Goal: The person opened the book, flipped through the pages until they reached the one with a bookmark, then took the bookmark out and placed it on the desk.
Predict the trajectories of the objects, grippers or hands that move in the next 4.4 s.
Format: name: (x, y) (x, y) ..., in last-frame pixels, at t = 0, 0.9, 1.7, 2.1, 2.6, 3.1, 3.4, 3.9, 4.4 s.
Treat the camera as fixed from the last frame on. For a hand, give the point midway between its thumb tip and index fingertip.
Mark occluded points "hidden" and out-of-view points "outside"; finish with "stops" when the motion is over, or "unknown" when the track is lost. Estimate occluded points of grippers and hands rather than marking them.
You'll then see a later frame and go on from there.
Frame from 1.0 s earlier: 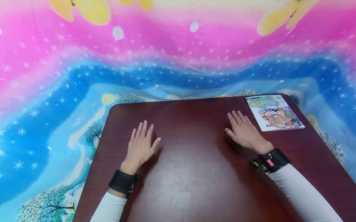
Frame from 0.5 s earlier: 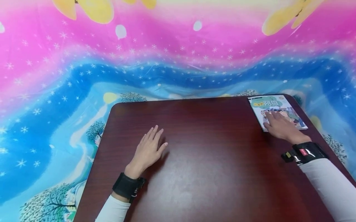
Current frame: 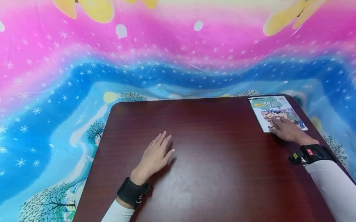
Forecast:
illustrated children's book: (277, 113) (245, 121) (221, 131) (211, 136) (207, 137) (205, 136) (203, 138) (193, 141) (188, 142)
right hand: (273, 123) (240, 132) (215, 144) (205, 150) (214, 149) (223, 148) (219, 149) (208, 152) (203, 157)

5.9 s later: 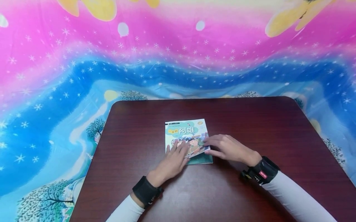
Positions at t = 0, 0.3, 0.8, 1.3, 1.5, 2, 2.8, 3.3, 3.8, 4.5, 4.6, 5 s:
illustrated children's book: (188, 142) (187, 141) (185, 140) (183, 141) (177, 141) (166, 142) stops
left hand: (191, 151) (186, 148) (183, 147) (174, 149) (169, 148) (161, 156) (168, 161) (169, 161) (171, 161) (173, 160) stops
right hand: (207, 148) (210, 141) (204, 153) (204, 153) (204, 153) (204, 153) (206, 153) (205, 152) (204, 151) (203, 147) stops

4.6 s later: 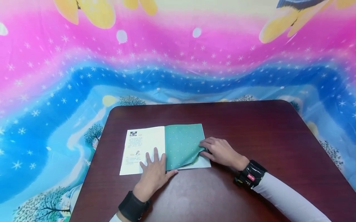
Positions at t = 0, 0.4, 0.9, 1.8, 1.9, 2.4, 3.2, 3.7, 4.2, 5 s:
left hand: (172, 164) (173, 163) (172, 161) (168, 159) (167, 158) (159, 148) (155, 147) (160, 151) (164, 157) (166, 159)

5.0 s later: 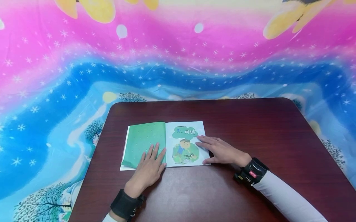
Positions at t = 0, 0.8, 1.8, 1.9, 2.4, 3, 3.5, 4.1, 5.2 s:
left hand: (167, 157) (173, 158) (172, 159) (171, 159) (170, 159) (169, 157) (164, 150) (154, 145) (168, 153)
right hand: (202, 154) (200, 151) (201, 144) (202, 142) (205, 139) (204, 142) (203, 145) (202, 147) (201, 152)

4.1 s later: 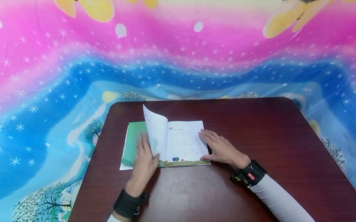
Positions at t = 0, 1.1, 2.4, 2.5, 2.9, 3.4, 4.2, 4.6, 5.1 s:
left hand: (154, 144) (168, 153) (179, 154) (179, 154) (177, 153) (174, 151) (160, 138) (157, 135) (161, 138)
right hand: (202, 146) (200, 152) (200, 145) (200, 145) (201, 141) (204, 137) (200, 149) (199, 151) (200, 154)

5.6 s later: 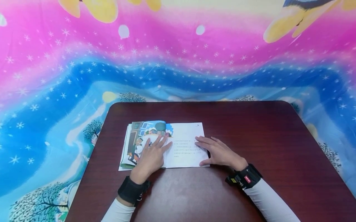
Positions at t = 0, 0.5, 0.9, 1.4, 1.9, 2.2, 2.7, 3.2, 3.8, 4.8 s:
left hand: (168, 148) (172, 153) (175, 156) unknown
right hand: (200, 154) (201, 153) (200, 152) (199, 150) (201, 144) (203, 139) (202, 144) (201, 146) (200, 146) (184, 140)

